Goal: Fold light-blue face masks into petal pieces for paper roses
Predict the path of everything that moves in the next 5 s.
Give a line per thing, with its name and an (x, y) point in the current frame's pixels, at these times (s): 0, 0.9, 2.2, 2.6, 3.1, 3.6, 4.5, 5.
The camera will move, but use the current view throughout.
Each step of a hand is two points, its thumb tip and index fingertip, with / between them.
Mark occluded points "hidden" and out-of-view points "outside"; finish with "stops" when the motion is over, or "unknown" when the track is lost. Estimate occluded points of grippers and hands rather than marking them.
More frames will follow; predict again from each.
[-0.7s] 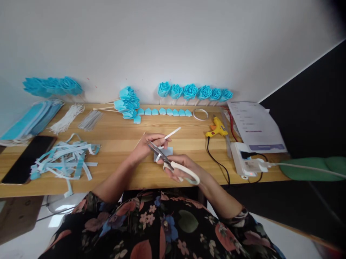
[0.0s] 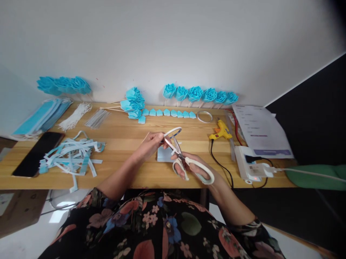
thin white tape roll: (172, 134) (179, 138) (173, 135) (175, 137) (176, 136) (182, 136) (174, 134) (176, 135)
left hand: (162, 134)/(169, 145) (169, 147)/(172, 152) (163, 134)/(169, 146) (168, 142)/(167, 152) (169, 144)/(167, 152) (169, 143)/(174, 145) (164, 134)/(169, 145) (167, 140)/(168, 149)
right hand: (191, 166)/(172, 160) (187, 160)/(171, 156) (191, 166)/(172, 160) (189, 161)/(172, 156) (188, 160)/(171, 156) (187, 159)/(171, 156) (190, 165)/(173, 159) (188, 160)/(171, 155)

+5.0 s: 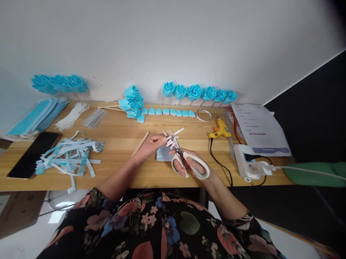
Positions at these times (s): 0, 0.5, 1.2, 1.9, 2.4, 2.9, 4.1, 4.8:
white-handled scissors: (181, 154) (183, 154) (179, 163) (182, 156) stops
left hand: (166, 139)/(167, 148) (165, 140)/(174, 142) (167, 134)/(168, 141) (166, 136)/(167, 147) (168, 140)/(168, 149) (169, 140)/(171, 147) (166, 132)/(168, 142) (167, 140)/(164, 151)
right hand: (187, 159)/(170, 155) (189, 158)/(172, 154) (181, 175)/(168, 163) (189, 160)/(172, 157) (190, 157)/(172, 157) (190, 159)/(172, 157) (194, 165)/(173, 158) (191, 162)/(171, 158)

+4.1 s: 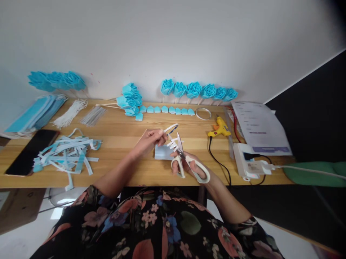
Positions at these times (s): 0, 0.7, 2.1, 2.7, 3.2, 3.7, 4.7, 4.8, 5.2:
white-handled scissors: (183, 157) (181, 156) (182, 157) (180, 158) (191, 161) (232, 160) (192, 150) stops
thin white tape roll: (170, 130) (173, 135) (174, 133) (173, 133) (175, 130) (206, 113) (209, 114) stops
left hand: (163, 129)/(166, 141) (165, 138)/(162, 149) (165, 143)/(167, 149) (165, 141)/(162, 149) (171, 137)/(172, 145) (207, 120)/(204, 123) (187, 162)/(190, 155) (187, 163)/(191, 154) (182, 159)/(187, 153)
right hand: (192, 163)/(171, 156) (189, 160)/(169, 157) (193, 161)/(171, 159) (188, 161)/(170, 163) (197, 175)/(175, 161) (245, 169)/(230, 153) (199, 154)/(192, 153) (201, 154)/(193, 150) (218, 145)/(203, 143)

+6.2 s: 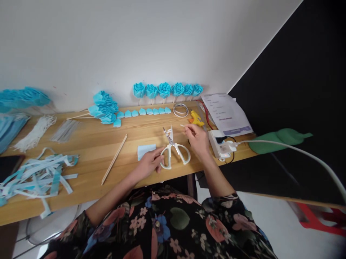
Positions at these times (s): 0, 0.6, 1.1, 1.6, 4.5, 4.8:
white-handled scissors: (172, 146) (173, 146) (172, 147) (173, 147) (164, 142) (164, 142)
left hand: (165, 157)/(169, 151) (166, 155)/(169, 150) (167, 167)/(171, 163) (167, 166)/(171, 163) (141, 147)/(142, 149) (141, 145)/(141, 147)
right hand: (186, 128)/(183, 128) (177, 134)/(173, 133) (173, 136)/(172, 137) (171, 139)/(170, 139) (166, 143)/(159, 139) (150, 143)/(147, 140)

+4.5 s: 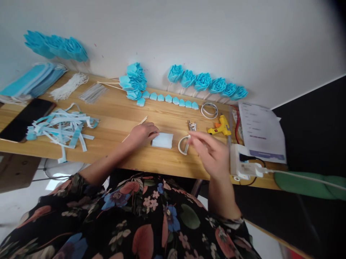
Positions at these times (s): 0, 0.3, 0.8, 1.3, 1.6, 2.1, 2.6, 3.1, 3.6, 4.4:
pale blue face mask piece: (162, 140) (162, 139) (167, 118) (161, 114) (162, 115) (164, 116) (164, 118) (164, 119) (169, 115) (169, 115)
left hand: (157, 133)/(157, 136) (159, 132)/(158, 134) (171, 119)/(167, 123) (164, 115)/(161, 120) (165, 117)/(162, 123) (166, 116)/(164, 124) (168, 124)/(167, 120) (165, 124)/(167, 114) (168, 122)/(167, 108) (167, 121)/(162, 127)
right hand: (189, 140)/(183, 133) (169, 134)/(167, 129) (176, 113)/(174, 111) (175, 121)/(173, 112) (171, 122)/(170, 122) (173, 120)/(172, 121) (173, 120)/(171, 117) (167, 124)/(170, 109) stops

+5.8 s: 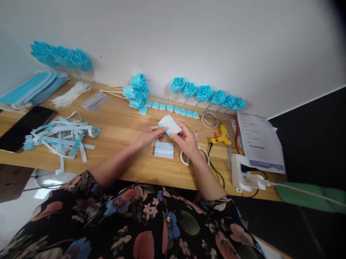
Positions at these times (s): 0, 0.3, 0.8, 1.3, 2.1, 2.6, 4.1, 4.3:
left hand: (169, 128)/(165, 135) (166, 125)/(164, 130) (169, 128)/(164, 135) (168, 129)/(163, 136) (168, 129)/(166, 134) (168, 132)/(168, 132) (168, 132)/(168, 120) (166, 132)/(168, 118)
right hand: (172, 133)/(173, 120) (176, 135)/(173, 120) (169, 137)/(166, 137) (172, 133)/(171, 134) (170, 136)/(166, 136) (171, 134)/(170, 134) (171, 133)/(172, 122) (168, 135)/(171, 121)

